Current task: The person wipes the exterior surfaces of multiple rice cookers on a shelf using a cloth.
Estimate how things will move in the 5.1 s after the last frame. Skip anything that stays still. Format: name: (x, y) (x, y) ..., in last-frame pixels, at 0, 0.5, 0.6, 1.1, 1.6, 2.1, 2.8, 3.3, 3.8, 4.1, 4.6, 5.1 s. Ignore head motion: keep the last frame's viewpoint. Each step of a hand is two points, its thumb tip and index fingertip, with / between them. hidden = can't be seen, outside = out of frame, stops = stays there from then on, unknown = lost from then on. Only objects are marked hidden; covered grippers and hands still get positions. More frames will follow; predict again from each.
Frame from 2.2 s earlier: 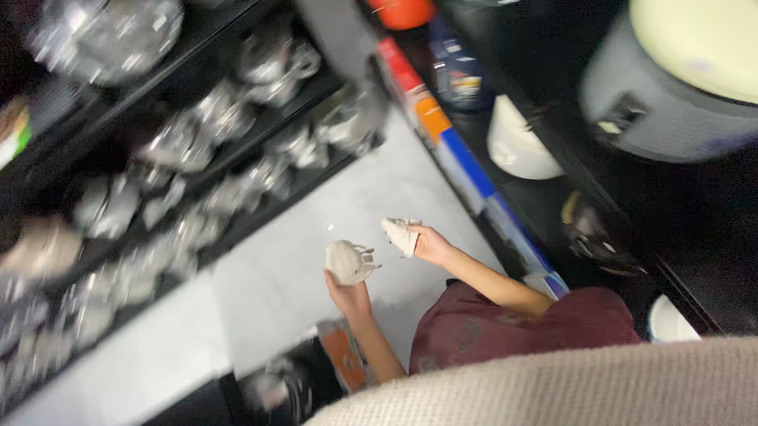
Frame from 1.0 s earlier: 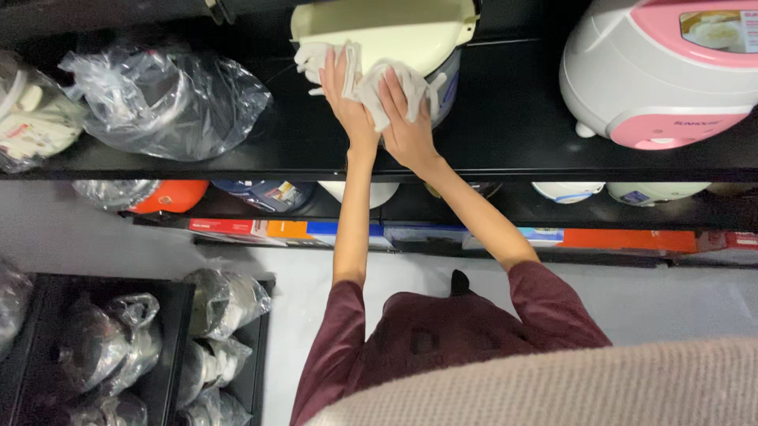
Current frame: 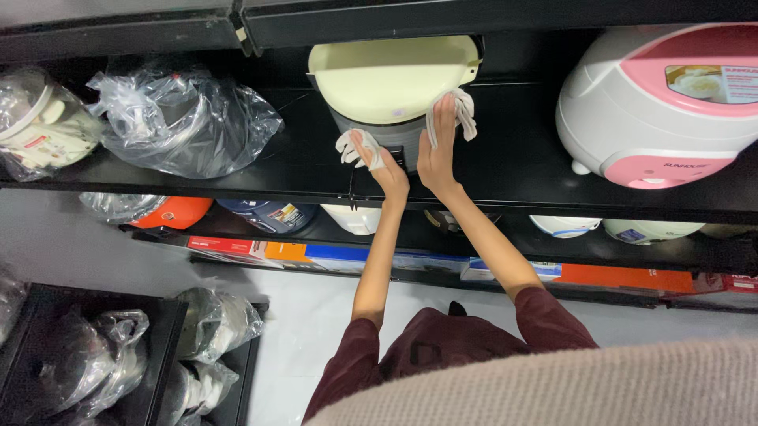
white fabric glove used as a cloth: (359, 148) (332, 129) (333, 136) (374, 183) (356, 113) (376, 117) (389, 120) (401, 135) (382, 135) (373, 134) (404, 184) (367, 139)
white fabric glove used as a cloth: (454, 115) (465, 106) (465, 124) (444, 177) (494, 97) (470, 95) (504, 97) (498, 130) (481, 128) (493, 117) (492, 157) (456, 161)
left hand: (384, 147)/(358, 131) (360, 134)/(344, 113) (355, 141)/(354, 131) (391, 185)/(378, 171) (385, 125)/(374, 99) (411, 127)/(400, 104) (420, 130)/(407, 105) (439, 148)/(440, 124) (416, 146)/(407, 120) (398, 141)/(377, 116) (418, 185)/(404, 171) (384, 146)/(393, 137)
right hand: (426, 131)/(439, 101) (432, 124)/(446, 95) (432, 138)/(451, 113) (426, 187)/(436, 169) (476, 115)/(483, 87) (449, 116)/(446, 92) (488, 121)/(488, 97) (470, 151)/(490, 121) (446, 153)/(454, 124) (464, 135)/(480, 102) (473, 167)/(485, 148) (437, 184)/(438, 156)

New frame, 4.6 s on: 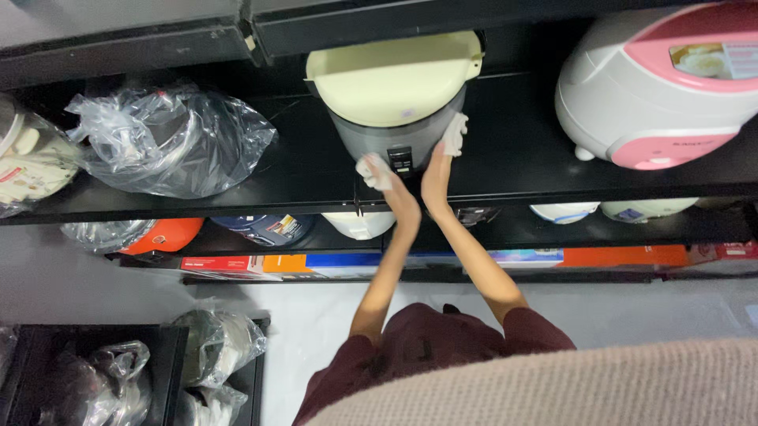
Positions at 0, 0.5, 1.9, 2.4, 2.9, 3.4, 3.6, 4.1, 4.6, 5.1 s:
white fabric glove used as a cloth: (374, 172) (333, 132) (339, 138) (323, 105) (338, 118) (363, 154) (336, 128) (331, 115) (330, 115) (337, 100)
white fabric glove used as a cloth: (455, 133) (419, 140) (439, 99) (424, 56) (435, 74) (441, 113) (438, 87) (426, 83) (434, 91) (437, 74)
left hand: (389, 171)/(373, 159) (350, 136)/(358, 128) (362, 138)/(340, 118) (356, 110)/(349, 89) (369, 125)/(363, 100) (391, 155)/(374, 135) (372, 128)/(350, 106) (368, 117)/(358, 94) (368, 120)/(357, 96) (376, 100)/(362, 74)
right hand: (438, 145)/(448, 125) (404, 165)/(400, 137) (419, 117)/(428, 87) (401, 77)/(400, 71) (420, 100)/(407, 77) (419, 135)/(425, 103) (414, 114)/(417, 82) (406, 104)/(399, 78) (407, 123)/(411, 92) (411, 95)/(405, 66)

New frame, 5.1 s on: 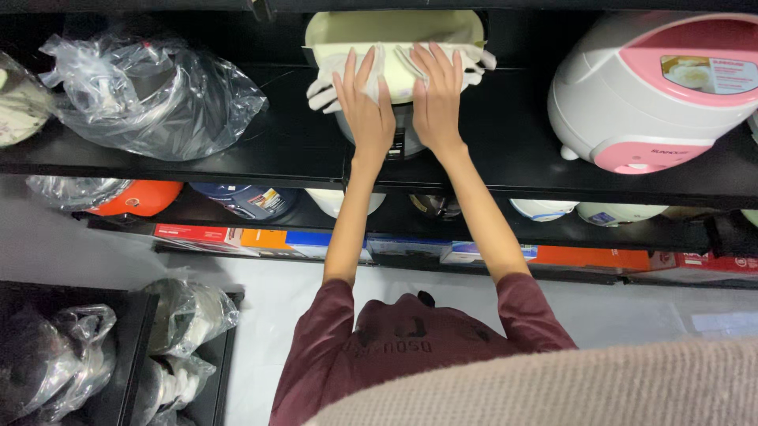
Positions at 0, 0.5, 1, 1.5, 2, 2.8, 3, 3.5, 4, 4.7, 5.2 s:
white fabric glove used as a cloth: (345, 79) (342, 94) (348, 154) (319, 115) (359, 157) (322, 134) (322, 139) (322, 120) (327, 104) (340, 101) (349, 105)
white fabric glove used as a cloth: (448, 66) (434, 76) (439, 141) (461, 106) (416, 150) (458, 160) (457, 168) (459, 103) (459, 90) (448, 82) (436, 90)
left hand: (385, 85)/(373, 57) (377, 104)/(367, 77) (363, 152)/(346, 138) (328, 119)/(338, 111) (375, 161)/(356, 145) (339, 138)/(341, 132) (329, 141)/(327, 134) (333, 123)/(339, 117) (350, 113)/(330, 89) (370, 111)/(359, 87) (382, 114)/(371, 89)
right hand: (419, 83)/(417, 53) (409, 103)/(412, 72) (416, 147)/(437, 125) (451, 120)/(446, 107) (404, 167)/(410, 141) (456, 161)/(454, 147) (478, 163)/(464, 149) (448, 111)/(445, 98) (439, 106)/(449, 75) (424, 109)/(422, 80) (414, 112)/(410, 84)

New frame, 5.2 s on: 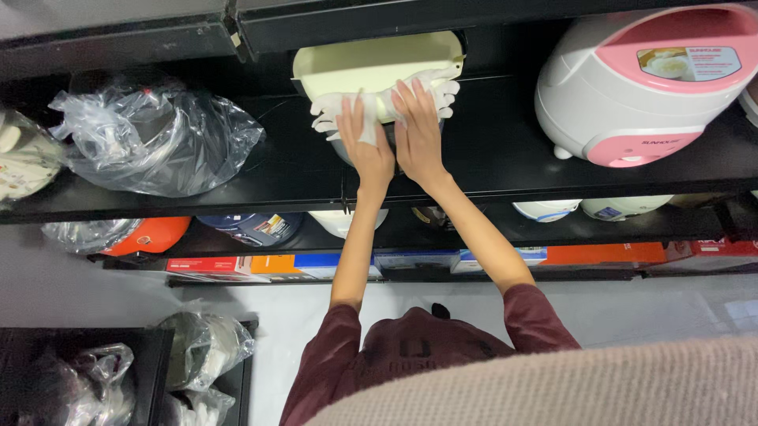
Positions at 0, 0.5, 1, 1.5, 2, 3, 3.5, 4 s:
white fabric glove used as a cloth: (342, 116) (343, 114) (340, 119) (325, 131) (310, 93) (343, 123) (333, 136) (334, 144)
white fabric glove used as a cloth: (424, 95) (428, 93) (437, 91) (444, 110) (448, 83) (416, 86) (437, 111) (445, 125)
left hand: (374, 122)/(362, 100) (374, 119)/(361, 97) (370, 121)/(352, 98) (341, 132)/(326, 117) (321, 101)/(309, 82) (375, 131)/(357, 109) (355, 138)/(332, 118) (348, 145)/(332, 133)
right hand: (405, 117)/(399, 91) (411, 112)/(406, 89) (417, 116)/(417, 85) (429, 126)/(438, 96) (431, 104)/(434, 72) (386, 103)/(381, 81) (420, 126)/(430, 97) (442, 133)/(443, 116)

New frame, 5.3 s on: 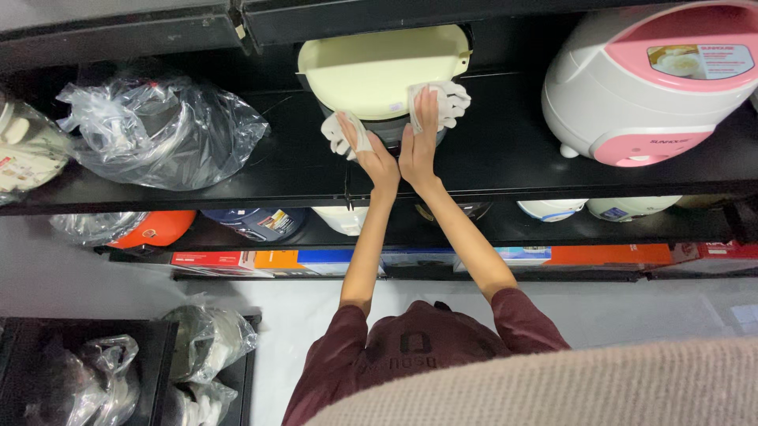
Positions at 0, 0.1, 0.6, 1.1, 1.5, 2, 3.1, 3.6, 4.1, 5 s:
white fabric glove used as a cloth: (343, 134) (339, 127) (340, 133) (344, 145) (358, 167) (344, 144) (366, 182) (385, 180) (366, 176) (376, 179)
white fabric glove used as a cloth: (438, 104) (441, 106) (438, 113) (438, 107) (435, 138) (405, 143) (442, 139) (428, 160) (424, 167) (420, 170)
left hand: (370, 131)/(344, 114) (367, 128)/(341, 109) (370, 133)/(345, 114) (364, 144)/(340, 128) (376, 165)/(354, 152) (380, 149)/(349, 131) (384, 186)/(368, 171) (403, 186)/(389, 168) (385, 172)/(363, 160) (404, 175)/(389, 161)
right hand: (411, 125)/(423, 95) (411, 126)/(422, 97) (411, 135)/(419, 106) (409, 127)/(416, 98) (417, 150)/(432, 127) (377, 172)/(369, 144) (434, 146)/(436, 131) (425, 168)/(428, 148) (423, 175)/(422, 157) (412, 183)/(414, 160)

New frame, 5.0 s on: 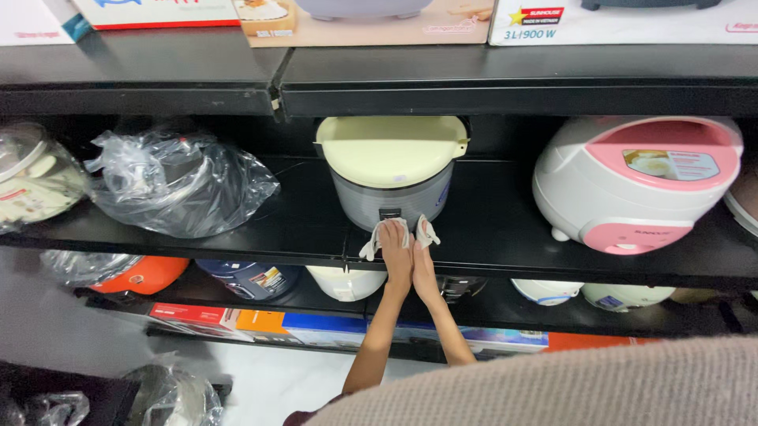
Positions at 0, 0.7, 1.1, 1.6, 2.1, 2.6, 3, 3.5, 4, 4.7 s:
white fabric glove used as a cloth: (384, 238) (338, 214) (348, 235) (354, 230) (359, 225) (364, 234) (369, 236) (335, 202) (323, 167) (358, 161)
white fabric glove used as a cloth: (426, 232) (419, 241) (419, 240) (425, 227) (425, 210) (435, 202) (423, 225) (425, 232) (437, 139) (454, 149)
left hand: (410, 237)/(397, 222) (348, 215)/(344, 207) (355, 234)/(359, 227) (368, 230)/(351, 215) (377, 231)/(360, 213) (380, 239)/(365, 223) (383, 240)/(369, 225) (352, 198)/(335, 185) (341, 167)/(327, 145) (408, 165)/(406, 144)
right hand: (419, 243)/(421, 223) (414, 249)/(418, 228) (409, 250)/(417, 231) (408, 240)/(422, 220) (402, 224)/(415, 200) (421, 210)/(437, 193) (409, 232)/(421, 215) (414, 235)/(423, 218) (411, 154)/(413, 132) (434, 167)/(428, 149)

